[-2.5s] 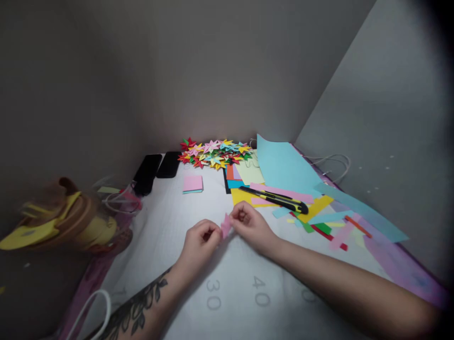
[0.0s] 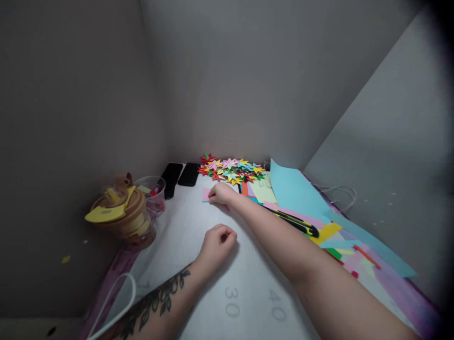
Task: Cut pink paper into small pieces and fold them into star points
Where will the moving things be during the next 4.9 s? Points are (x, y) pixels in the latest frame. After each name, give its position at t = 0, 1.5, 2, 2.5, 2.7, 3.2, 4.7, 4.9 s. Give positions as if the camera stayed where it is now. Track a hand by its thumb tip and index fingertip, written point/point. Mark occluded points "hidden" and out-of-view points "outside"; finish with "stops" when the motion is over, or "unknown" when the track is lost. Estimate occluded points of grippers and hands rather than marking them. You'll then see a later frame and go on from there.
pink paper square: (209, 194) (241, 233) (241, 233) (241, 216) (243, 230) (238, 227) (248, 232) (249, 232)
left hand: (234, 234)/(236, 241) (276, 266)/(281, 267) unknown
right hand: (210, 202)/(208, 199) (256, 232)/(250, 232) (256, 229)/(248, 229) (257, 227)/(248, 223) (256, 225)/(249, 218) (261, 234)/(251, 231) (257, 226)/(262, 230) (257, 226)/(263, 230)

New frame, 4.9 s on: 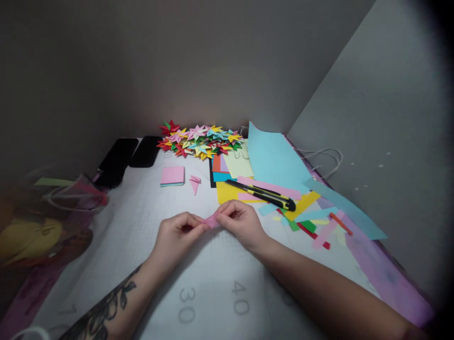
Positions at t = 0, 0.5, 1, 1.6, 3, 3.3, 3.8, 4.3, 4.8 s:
pink paper square: (211, 221) (212, 222) (213, 221) (212, 220) (211, 216) stops
left hand: (207, 225)/(201, 233) (207, 226)/(199, 235) (207, 227)/(200, 235) (205, 222)/(199, 229) (205, 222)/(198, 230) (204, 220)/(197, 227) (202, 218)/(192, 228) stops
right hand: (216, 217)/(224, 221) (216, 216)/(226, 219) (216, 216)/(226, 218) (216, 215)/(224, 213) (223, 209)/(235, 206) (223, 209)/(235, 206) (222, 209)/(235, 207) (225, 210)/(230, 206) (222, 211)/(228, 216)

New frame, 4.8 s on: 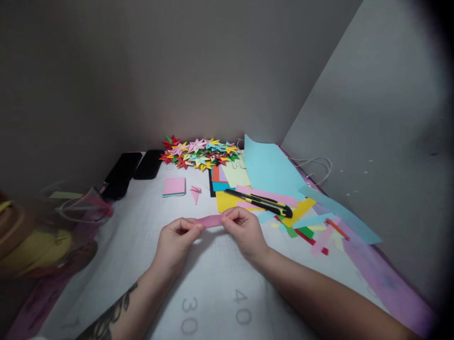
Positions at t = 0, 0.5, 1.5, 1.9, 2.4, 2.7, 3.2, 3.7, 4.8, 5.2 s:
left hand: (203, 225)/(194, 235) (201, 225)/(193, 233) (202, 223)/(193, 234) (203, 223)/(192, 234) (205, 225)/(192, 225) (203, 223)/(193, 223) (206, 227)/(193, 225) (205, 225)/(193, 225) (210, 236)/(204, 218) (212, 234)/(203, 213)
right hand: (222, 218)/(228, 224) (221, 218)/(227, 223) (221, 217)/(231, 216) (220, 217)/(230, 216) (223, 215)/(232, 215) (218, 222)/(224, 208) (212, 223)/(217, 228) (216, 224)/(216, 222) (218, 224)/(221, 229) (217, 225)/(217, 229)

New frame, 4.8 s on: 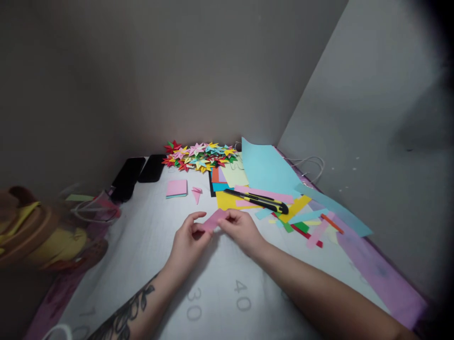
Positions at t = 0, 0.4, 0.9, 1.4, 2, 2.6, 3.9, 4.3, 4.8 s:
left hand: (211, 231)/(205, 216) (213, 230)/(204, 211) (210, 230)/(204, 216) (212, 237)/(206, 214) (204, 229)/(201, 220) (209, 242)/(217, 243) stops
right hand: (218, 220)/(221, 225) (217, 221)/(218, 225) (238, 201)/(239, 207) (235, 211)/(223, 225) (224, 237)/(210, 236) (224, 233)/(222, 239) (220, 227)/(221, 233) stops

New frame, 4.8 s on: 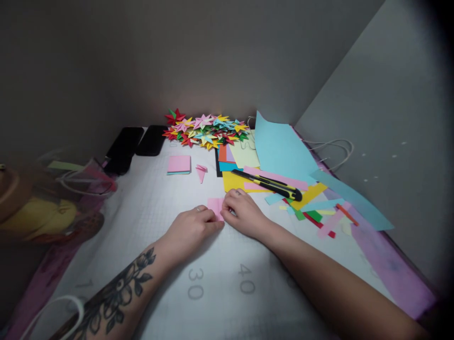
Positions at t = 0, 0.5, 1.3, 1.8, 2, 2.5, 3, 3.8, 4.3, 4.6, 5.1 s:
pink paper square: (216, 208) (219, 208) (219, 207) (214, 211) (213, 209) (213, 208) (214, 208) (213, 207) (212, 207) (213, 210) (229, 209)
left hand: (213, 227)/(222, 226) (214, 228)/(221, 227) (213, 226)/(223, 226) (205, 216)/(211, 220) (204, 220)/(210, 222) (207, 215)/(211, 218) (208, 214)/(207, 218) (207, 213)/(207, 217) (200, 208)/(205, 207) (201, 208)/(205, 208) (201, 203)/(205, 202)
right hand: (224, 209)/(226, 214) (228, 207)/(231, 203) (235, 218)/(223, 224) (231, 218)/(217, 222) (227, 220)/(214, 223) (228, 222)/(215, 223) (228, 222)/(214, 225) (228, 224)/(213, 224) (224, 226)/(206, 222) (232, 223)/(221, 228) (237, 206)/(235, 207)

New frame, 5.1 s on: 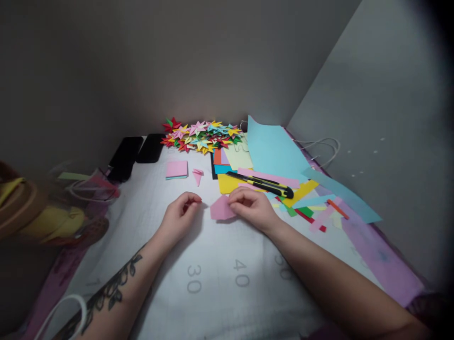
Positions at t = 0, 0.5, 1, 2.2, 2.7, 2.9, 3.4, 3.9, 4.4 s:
pink paper square: (223, 209) (222, 229) (212, 201) (212, 213) stops
left hand: (198, 204)/(201, 203) (215, 218)/(209, 211) (207, 209)/(209, 206) (205, 228)/(217, 229) (204, 230)/(215, 232) (202, 228)/(215, 232) (206, 228)/(218, 227) (206, 229)/(216, 229) (208, 233)/(214, 232)
right hand: (230, 206)/(228, 206) (219, 220)/(211, 204) (214, 216)/(207, 211) (219, 218)/(217, 220) (219, 209)/(219, 213) (218, 208)/(219, 213) (218, 208)/(219, 213) (218, 209)/(219, 213) (224, 202)/(225, 200)

